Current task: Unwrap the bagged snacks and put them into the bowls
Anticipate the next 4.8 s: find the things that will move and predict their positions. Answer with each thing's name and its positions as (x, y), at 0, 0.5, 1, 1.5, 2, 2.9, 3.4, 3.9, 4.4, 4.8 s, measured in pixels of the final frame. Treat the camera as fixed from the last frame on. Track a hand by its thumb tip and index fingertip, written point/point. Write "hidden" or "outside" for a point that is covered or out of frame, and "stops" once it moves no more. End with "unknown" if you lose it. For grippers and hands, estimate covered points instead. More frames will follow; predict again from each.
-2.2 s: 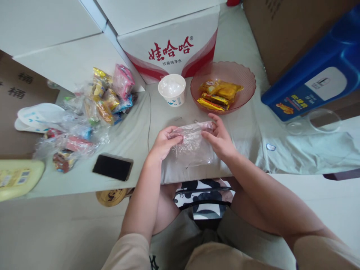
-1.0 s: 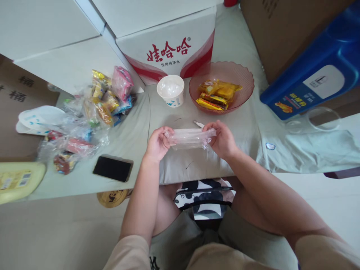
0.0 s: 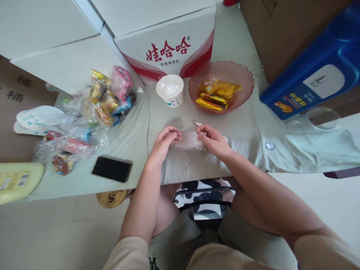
clear plastic wrap: (188, 140) (191, 144) (192, 145) (192, 146) (193, 146) (191, 137) (179, 128) (174, 98) hidden hidden
left hand: (178, 133)/(177, 133) (188, 139)/(186, 138) (190, 141)/(188, 139) (190, 141)/(189, 140) (191, 141)/(189, 138) (186, 135)/(189, 132) (177, 122)/(171, 128) (165, 99)/(163, 102) (182, 91)/(183, 89) (168, 79)/(172, 79)
right hand: (197, 136)/(196, 134) (194, 139)/(194, 137) (193, 141)/(191, 140) (193, 141)/(191, 140) (193, 135)/(200, 143) (195, 135)/(200, 131) (196, 136)/(194, 136) (186, 149)/(184, 150) (189, 151)/(185, 152) (189, 153)/(185, 154)

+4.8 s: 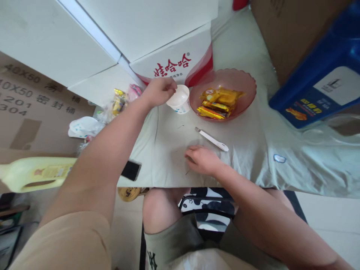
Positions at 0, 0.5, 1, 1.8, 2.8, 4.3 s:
clear plastic wrap: (134, 92) (136, 94) (152, 106) (185, 131) (181, 143) (186, 145)
pink wafer packs: (135, 92) (137, 94) (152, 106) (184, 132) (181, 143) (190, 147)
white utility knife: (213, 140) (213, 140) (213, 140) hidden (204, 147) (206, 143)
left hand: (170, 92)/(174, 91) (143, 107)/(134, 101) unknown
right hand: (188, 160)/(186, 160) (186, 157)/(187, 161) (186, 159)/(185, 159) (201, 147)/(197, 137) (212, 147)/(208, 145) (205, 150)/(200, 140)

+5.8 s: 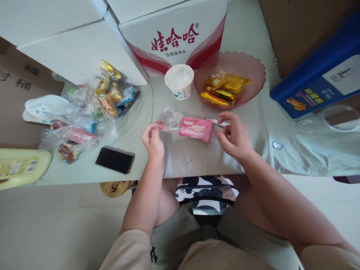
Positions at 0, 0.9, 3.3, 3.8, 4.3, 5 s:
clear plastic wrap: (177, 122) (187, 136) (178, 145) (178, 146) (180, 142) (184, 137)
pink wafer packs: (195, 128) (194, 129) (256, 91) (254, 88) (251, 84) (251, 84)
left hand: (156, 125)/(163, 130) (180, 134)/(175, 138) (165, 117)/(163, 129) (168, 117)/(165, 129) (158, 116)/(155, 132) (147, 113)/(157, 126)
right hand: (217, 131)/(215, 121) (207, 145)/(198, 132) (258, 86)/(244, 89) unknown

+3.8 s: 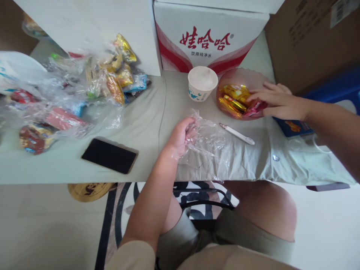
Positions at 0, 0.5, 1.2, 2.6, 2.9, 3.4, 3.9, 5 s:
clear plastic wrap: (205, 146) (207, 142) (208, 138) (208, 127) (208, 131) (209, 132) (208, 136) (204, 141)
left hand: (197, 115)/(193, 127) (186, 112)/(181, 128) (176, 106)/(183, 123) (191, 126)/(186, 115) (184, 121)/(182, 122) (187, 123)/(183, 126) (189, 126)/(185, 130) (193, 129)/(189, 133)

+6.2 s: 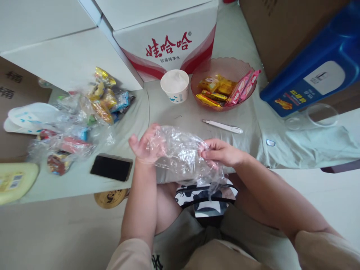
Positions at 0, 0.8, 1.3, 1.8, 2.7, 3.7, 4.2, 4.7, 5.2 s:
clear plastic wrap: (184, 155) (190, 140) (195, 152) (190, 138) (198, 127) (165, 95) hidden hidden hidden
pink wafer packs: (244, 87) (244, 87) (244, 87) (244, 87) (244, 87) (244, 87) (244, 87) (244, 87) (234, 85)
white paper cup with blue print: (175, 86) (175, 86) (175, 86) (175, 86) (175, 86) (175, 86) (183, 85) (179, 84) (184, 64)
left hand: (143, 124)/(165, 129) (184, 137)/(181, 133) (171, 124)/(180, 141) (184, 134)/(180, 132) (177, 123)/(172, 124) (156, 85)/(154, 89) (197, 82)/(191, 87) (179, 97)/(179, 92) (178, 77)/(174, 77)
right hand: (197, 156)/(202, 159) (205, 132)/(201, 130) (202, 131)/(207, 141) (199, 134)/(202, 127) (207, 134)/(208, 124) (209, 130)/(205, 130) (207, 127)/(203, 128) (229, 118)/(223, 117) (215, 110)/(212, 112)

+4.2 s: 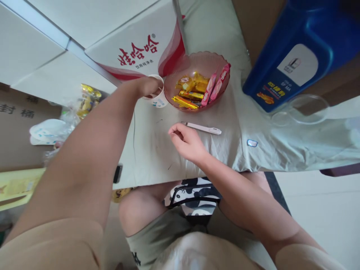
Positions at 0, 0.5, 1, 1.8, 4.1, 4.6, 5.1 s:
pink wafer packs: (216, 84) (216, 84) (207, 85) (151, 112) stops
white paper cup with blue print: (156, 92) (153, 91) (143, 74) (209, 69) stops
pink translucent bowl: (196, 82) (196, 82) (191, 84) (143, 109) stops
white paper cup with blue print: (48, 131) (48, 131) (48, 131) (48, 131) hidden (132, 93) (198, 97)
left hand: (167, 87)/(163, 92) (154, 104)/(152, 100) (141, 88)/(135, 90) (195, 98)/(197, 92) unknown
right hand: (172, 136)/(169, 138) (191, 127)/(186, 126) (187, 115)/(185, 116) (205, 106)/(201, 104) unknown

